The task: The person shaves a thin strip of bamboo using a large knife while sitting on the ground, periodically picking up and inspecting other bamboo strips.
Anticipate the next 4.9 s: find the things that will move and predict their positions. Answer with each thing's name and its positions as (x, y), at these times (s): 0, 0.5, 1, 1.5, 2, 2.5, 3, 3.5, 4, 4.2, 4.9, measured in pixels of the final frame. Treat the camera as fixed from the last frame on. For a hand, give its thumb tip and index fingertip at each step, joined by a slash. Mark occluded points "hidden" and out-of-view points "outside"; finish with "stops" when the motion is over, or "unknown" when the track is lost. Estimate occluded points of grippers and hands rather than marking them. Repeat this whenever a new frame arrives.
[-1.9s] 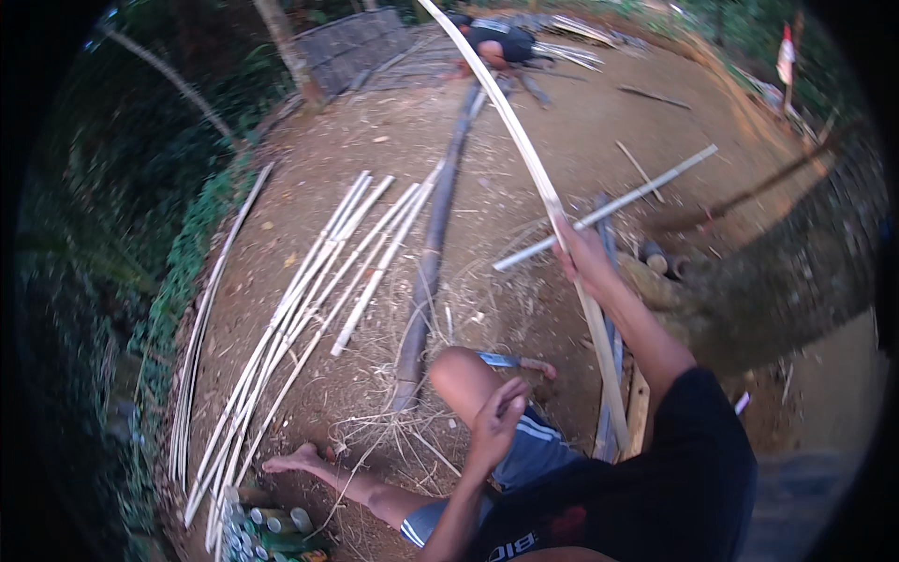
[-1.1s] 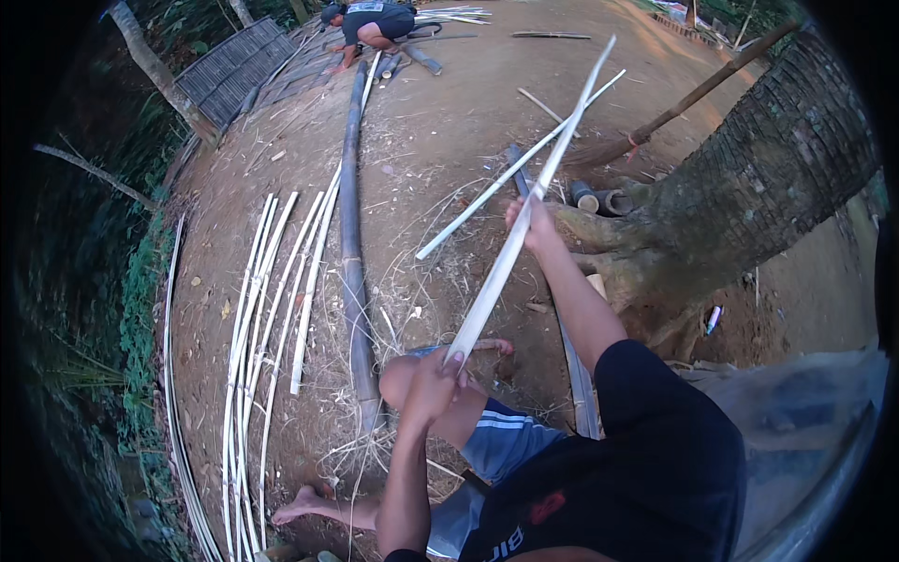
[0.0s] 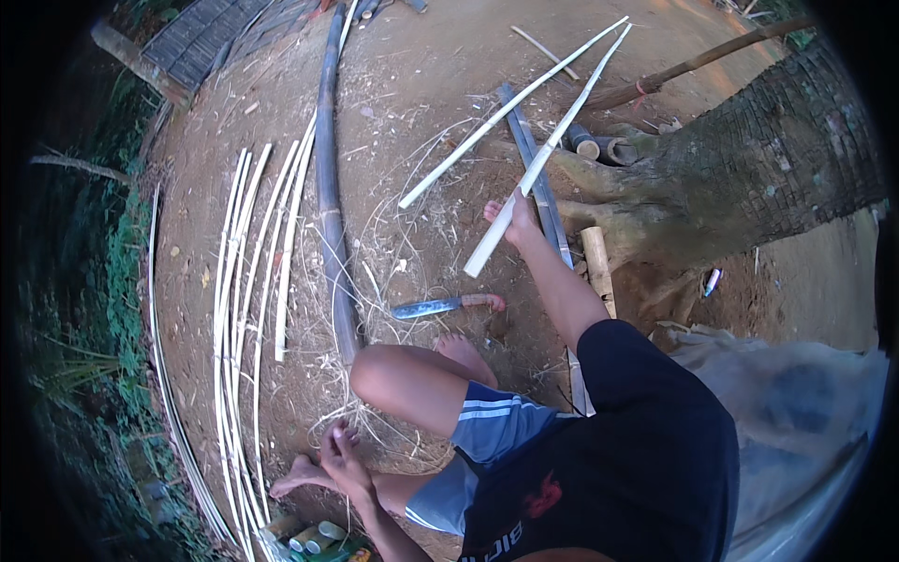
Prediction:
shorter bamboo strip: (542, 157) (528, 138) (501, 109) (514, 113) stops
left hand: (336, 431)/(341, 421) (360, 453)/(368, 448) (375, 463)/(384, 459) (423, 466)/(430, 464) (459, 431)/(459, 433) (437, 435)/(453, 435) (450, 430)/(460, 430) (444, 431)/(455, 432) (449, 424)/(462, 427) (446, 429)/(456, 430) (306, 455)/(308, 452)
right hand: (514, 192)/(499, 203) (485, 191)/(475, 200) (457, 158)/(446, 169) (477, 361)/(480, 369) (416, 291)/(413, 297) (372, 399)/(368, 390) (377, 392)/(384, 384) (377, 400)/(380, 393) (382, 389)/(383, 382) (374, 392)/(374, 383) (369, 401)/(368, 396)

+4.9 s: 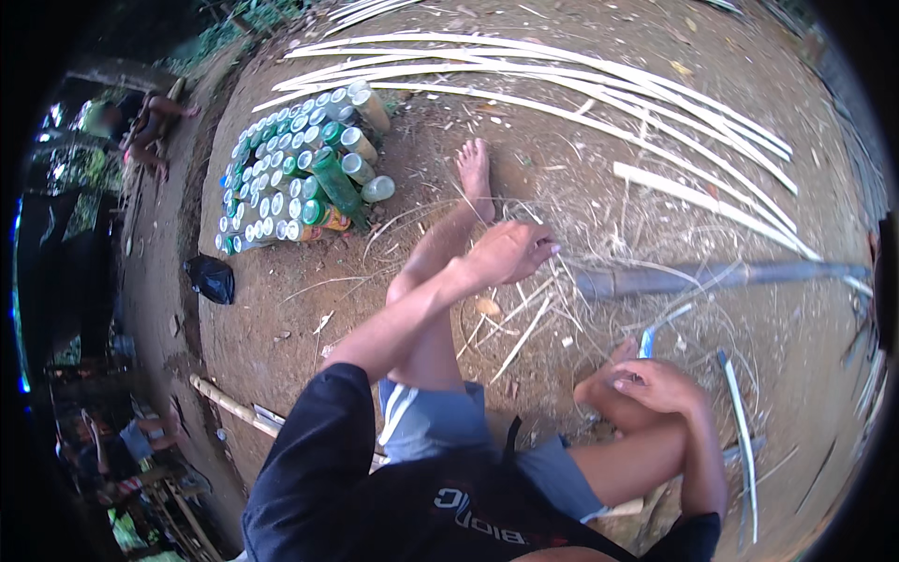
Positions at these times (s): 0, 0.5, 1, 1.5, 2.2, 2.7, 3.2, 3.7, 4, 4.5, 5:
long bamboo strip: (576, 118) (536, 105) (527, 91) (572, 109) hidden hidden hidden hidden hidden hidden hidden
left hand: (554, 252)/(550, 245) (533, 287)/(534, 266) (534, 269)/(534, 253) (538, 257)/(534, 250) (538, 333)/(534, 320) (518, 324)/(522, 311) (590, 337)/(596, 312) (636, 321)/(616, 249) (624, 303)/(622, 299) (427, 277)/(448, 304) (533, 208)/(521, 212)
right hand: (621, 377)/(617, 362) (601, 142)/(608, 132) (603, 117)/(610, 115) (672, 175)/(696, 186) unknown

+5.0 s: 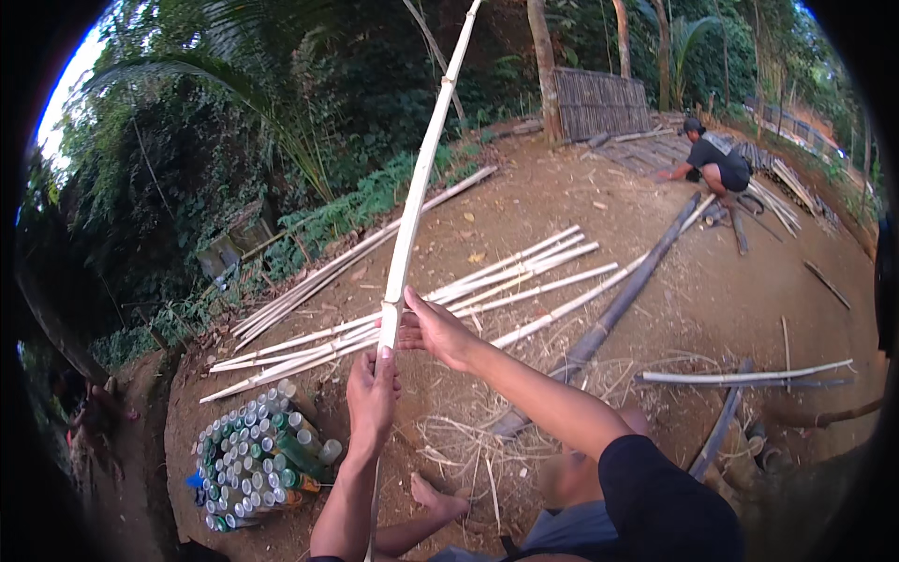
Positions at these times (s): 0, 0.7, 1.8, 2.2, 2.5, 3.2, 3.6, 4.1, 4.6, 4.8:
long bamboo strip: (402, 253) (513, 370) (487, 426) (487, 449) (483, 475) (527, 421) (524, 422) (499, 389) (518, 384) (519, 385)
large knife with wooden handle: (584, 430) (584, 430) (597, 452) (603, 444) (620, 406) (541, 438) (544, 460) (522, 469) (543, 448) (535, 448)
left hand: (383, 352)/(388, 365) (445, 505)/(460, 515) (462, 496)/(470, 509) (461, 521)/(465, 528) (455, 533)/(462, 535) (497, 526)/(505, 531) (397, 467)/(393, 466) (465, 528)/(506, 536) (435, 504)/(442, 511) (453, 497)/(470, 503)
right hand: (408, 290)/(387, 309) (487, 429)/(478, 439) (606, 467)/(621, 467) (621, 454)/(637, 448) (636, 407)/(650, 402) (535, 439)/(519, 444) (527, 436)/(514, 441) (509, 438)/(498, 446) (524, 426)/(513, 434) (519, 426)/(510, 432)

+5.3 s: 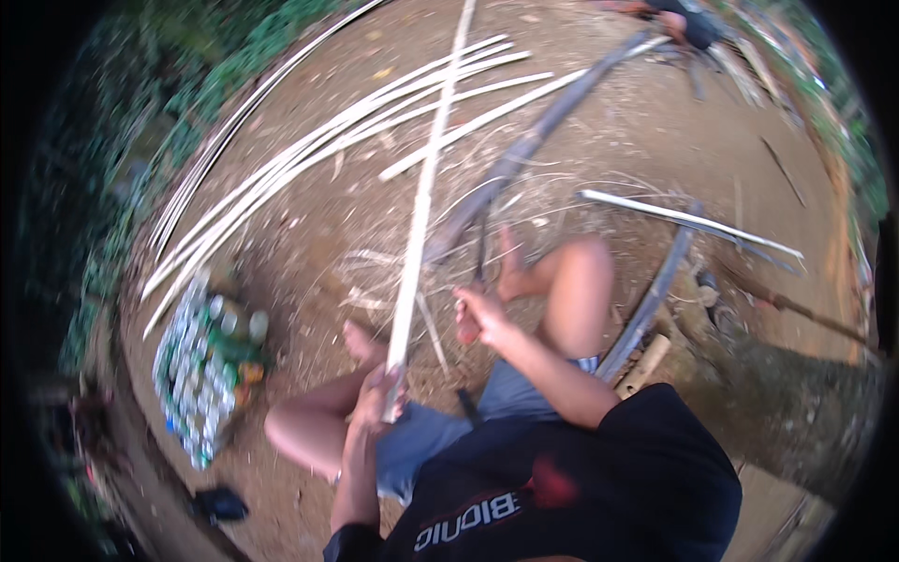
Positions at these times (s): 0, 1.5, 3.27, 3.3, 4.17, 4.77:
long bamboo strip: (424, 197) (395, 265) (393, 276) (396, 277) (402, 256) (401, 263)
large knife with wooden handle: (479, 267) (449, 270) (432, 278) (433, 270) (445, 225) (422, 303)
left hand: (397, 368)/(403, 370) (376, 375)/(386, 384) (385, 395)/(391, 406) (385, 395)/(392, 406) (379, 405)/(386, 416) (373, 394)/(388, 405)
right hand: (456, 286)/(459, 294) (491, 299)/(500, 292) (487, 299)/(493, 298) (489, 294)/(495, 293) (497, 262)/(503, 266) (484, 310)/(490, 307)

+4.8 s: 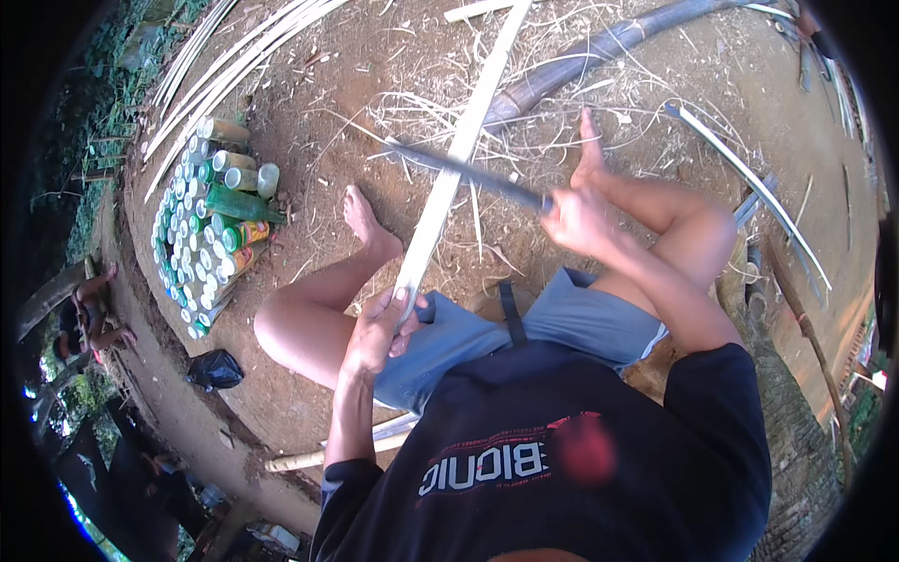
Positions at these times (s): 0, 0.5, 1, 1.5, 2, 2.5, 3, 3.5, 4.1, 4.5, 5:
long bamboo strip: (469, 126) (469, 130) (468, 131) (464, 111) (466, 117) (459, 127) (464, 130) (455, 131) (456, 129) (453, 124) (445, 128)
large knife with wooden handle: (480, 178) (515, 157) (505, 197) (492, 174) (534, 100) (520, 100) (492, 228) (484, 232) (494, 213) (539, 95) (473, 232)
left hand: (404, 293)/(420, 308) (407, 290)/(421, 307) (400, 298)/(413, 315) (391, 299)/(405, 316) (386, 309)/(400, 325) (391, 304)/(404, 318) (399, 311)/(412, 325) (393, 292)/(405, 308) (388, 291)/(401, 304) stops
right hand: (556, 208)/(562, 205) (576, 209)/(584, 208) (583, 181)/(587, 179) (571, 185)/(578, 182) (583, 162)/(591, 164) (558, 155)/(568, 166) (571, 217)/(577, 209) (567, 235)/(578, 232) (577, 196)/(585, 189) (583, 157)/(589, 162) (554, 219)/(566, 217)

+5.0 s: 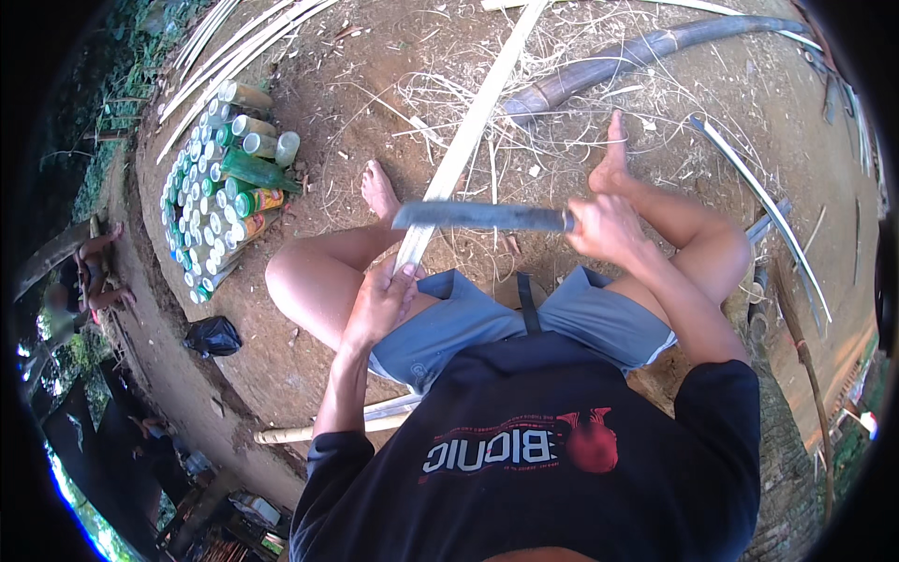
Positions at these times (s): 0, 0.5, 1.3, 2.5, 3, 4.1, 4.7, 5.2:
long bamboo strip: (482, 110) (485, 108) (488, 94) (505, 70) (504, 73) (423, 104) (484, 46) (482, 50)
large knife with wooden handle: (496, 216) (495, 211) (532, 94) (543, 74) (554, 58) (450, 90) (509, 61) (473, 152)
left hand: (411, 263)/(420, 274) (407, 269)/(417, 281) (406, 268)/(412, 282) (406, 264)/(414, 279) (399, 269)/(409, 281) (312, 232)/(297, 215) (409, 156)/(403, 174) (387, 185)/(393, 204)
right hand: (578, 213)/(589, 212) (583, 193)/(587, 194) (581, 152)/(580, 159) (592, 126)/(587, 122) (602, 109)/(600, 109) (514, 145)/(519, 139) (570, 119)/(567, 116) (567, 146)/(567, 145)

